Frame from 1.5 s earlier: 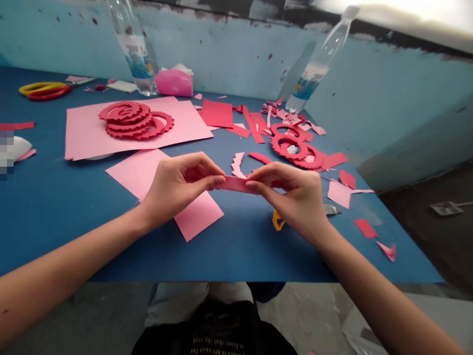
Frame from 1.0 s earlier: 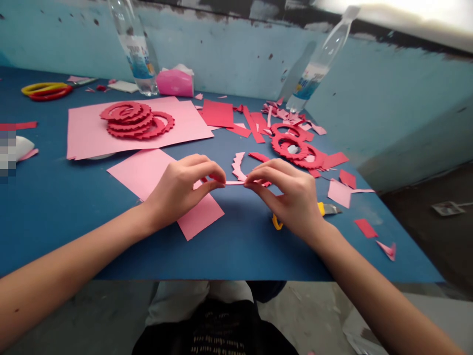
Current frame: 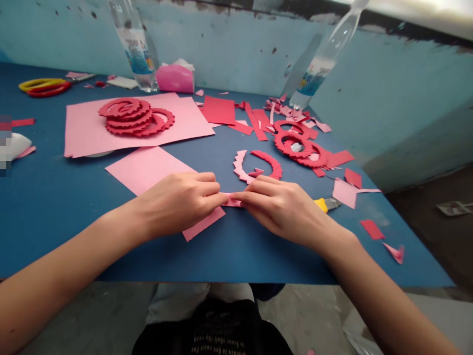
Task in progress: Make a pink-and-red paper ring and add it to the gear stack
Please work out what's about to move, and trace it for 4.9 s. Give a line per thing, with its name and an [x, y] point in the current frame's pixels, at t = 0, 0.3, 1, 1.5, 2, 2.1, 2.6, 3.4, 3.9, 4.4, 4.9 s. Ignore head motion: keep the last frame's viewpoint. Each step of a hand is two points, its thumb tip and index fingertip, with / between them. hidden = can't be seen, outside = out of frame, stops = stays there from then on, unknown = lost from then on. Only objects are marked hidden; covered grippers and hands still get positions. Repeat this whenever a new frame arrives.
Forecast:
left hand: [220, 198]/[219, 202] [221, 203]/[218, 200] [221, 204]/[214, 201] [217, 201]/[210, 201] [214, 200]/[198, 204] [213, 198]/[197, 203] [217, 196]/[211, 193] [227, 184]/[224, 177] [233, 195]/[232, 187] [233, 199]/[239, 193] [232, 201]/[241, 196]
right hand: [244, 200]/[234, 201] [239, 203]/[233, 201] [238, 198]/[235, 200] [241, 196]/[239, 202] [245, 195]/[251, 206] [247, 194]/[253, 206] [247, 196]/[244, 194] [259, 204]/[235, 203] [239, 209]/[239, 210] [238, 199]/[243, 207] [241, 198]/[246, 207]

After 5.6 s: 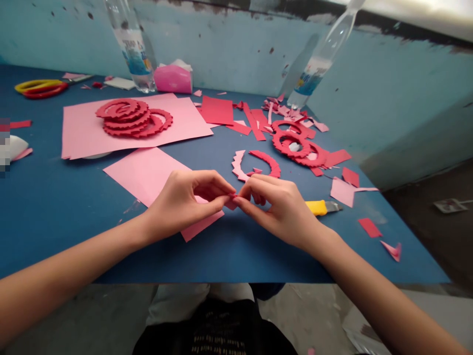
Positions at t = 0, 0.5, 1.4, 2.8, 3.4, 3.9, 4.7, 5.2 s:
folded pink paper strip: [231, 202] [232, 200] [233, 201] [233, 191] [236, 193] [236, 191] [238, 193] [238, 195]
left hand: [232, 201]/[236, 196] [235, 198]/[235, 196] [236, 200]/[237, 197] [225, 184]/[236, 187] [230, 188]/[233, 190] [231, 188]/[233, 191] stops
right hand: [237, 199]/[242, 205] [238, 197]/[244, 205] [238, 197]/[245, 205] [240, 193]/[241, 190] [246, 191]/[246, 196] [246, 189]/[244, 192] [249, 191]/[248, 193] [251, 190]/[252, 196]

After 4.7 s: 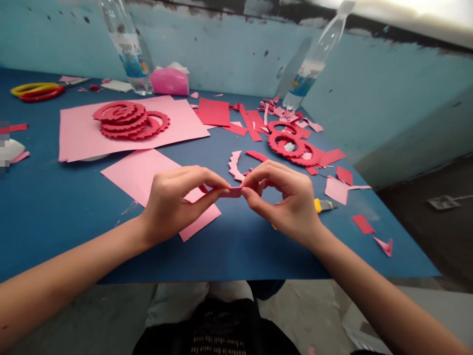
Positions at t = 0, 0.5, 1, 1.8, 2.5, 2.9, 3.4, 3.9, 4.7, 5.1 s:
folded pink paper strip: [234, 192] [233, 195] [232, 193] [234, 191] [233, 191] [230, 188] [231, 187] [227, 178] [233, 199] [222, 190]
left hand: [226, 188]/[229, 192] [229, 191]/[231, 195] [224, 190]/[226, 192] [230, 191]/[225, 190] [230, 192]/[225, 192] [227, 187]/[224, 188] [226, 186]/[222, 187] [225, 179]/[217, 180] [233, 207]/[230, 201] [217, 195]/[229, 182]
right hand: [244, 190]/[243, 192] [246, 190]/[247, 195] [244, 189]/[245, 190] [249, 187]/[249, 192] [240, 187]/[242, 194] [239, 186]/[241, 192] [241, 184]/[242, 192] [243, 183]/[246, 184] [227, 211]/[236, 204] [234, 200]/[235, 204]

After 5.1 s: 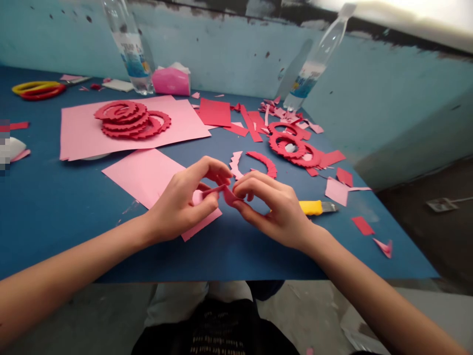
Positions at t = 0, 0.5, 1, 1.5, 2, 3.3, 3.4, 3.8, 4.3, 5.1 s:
folded pink paper strip: [224, 190] [230, 188] [225, 192] [224, 188] [223, 190] [223, 195] [223, 195] [223, 196] [223, 196] [225, 200]
left hand: [219, 195]/[230, 182] [231, 185]/[226, 188] [225, 187]/[219, 190] [227, 182]/[221, 187] [226, 183]/[222, 187] [230, 188]/[224, 192] [231, 188]/[225, 192] [232, 188]/[225, 193] [229, 188]/[225, 192] [232, 191]/[227, 196]
right hand: [236, 201]/[236, 204] [245, 189]/[248, 193] [240, 188]/[238, 191] [237, 195]/[228, 194] [235, 196]/[225, 197] [230, 194]/[233, 199] [230, 194]/[233, 202] [230, 193]/[232, 203] [231, 194]/[232, 204] [231, 197]/[235, 211]

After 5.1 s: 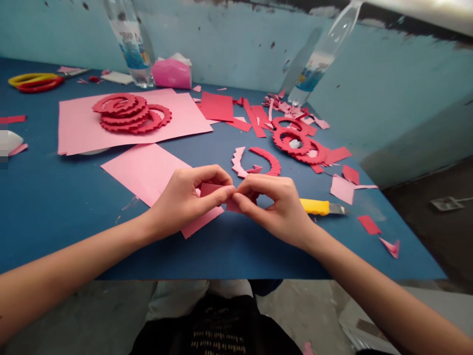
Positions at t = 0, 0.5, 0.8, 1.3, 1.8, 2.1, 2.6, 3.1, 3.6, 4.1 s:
folded pink paper strip: [227, 197] [227, 190] [230, 187] [235, 190] [238, 193] [240, 195] [237, 197] stops
left hand: [235, 188]/[230, 193] [233, 180]/[228, 187] [229, 177]/[230, 184] [233, 182]/[229, 185] [230, 189]/[233, 190] [233, 191]/[236, 192] [237, 203]/[228, 188] [238, 205]/[227, 189] [241, 200]/[233, 194] [241, 198]/[232, 195]
right hand: [234, 194]/[238, 209] [232, 191]/[237, 203] [235, 187]/[239, 200] [240, 186]/[242, 197] [242, 186]/[245, 200] [240, 185]/[244, 196] [237, 188]/[239, 201] [233, 188]/[237, 195] [237, 186]/[240, 194] [239, 183]/[240, 192]

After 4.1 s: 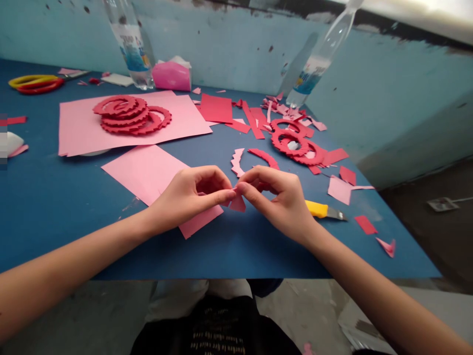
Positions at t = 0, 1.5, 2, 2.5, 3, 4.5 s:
folded pink paper strip: [236, 199] [237, 192] [240, 185] [230, 186] stops
left hand: [240, 199]/[232, 196] [234, 186]/[227, 192] [227, 180]/[229, 174] [236, 187]/[234, 182] [230, 183]/[229, 179] [232, 190]/[232, 179]
right hand: [238, 184]/[239, 193] [242, 179]/[246, 186] [248, 174]/[252, 182] [239, 184]/[233, 187] [237, 190]/[232, 190] [230, 190]/[236, 191]

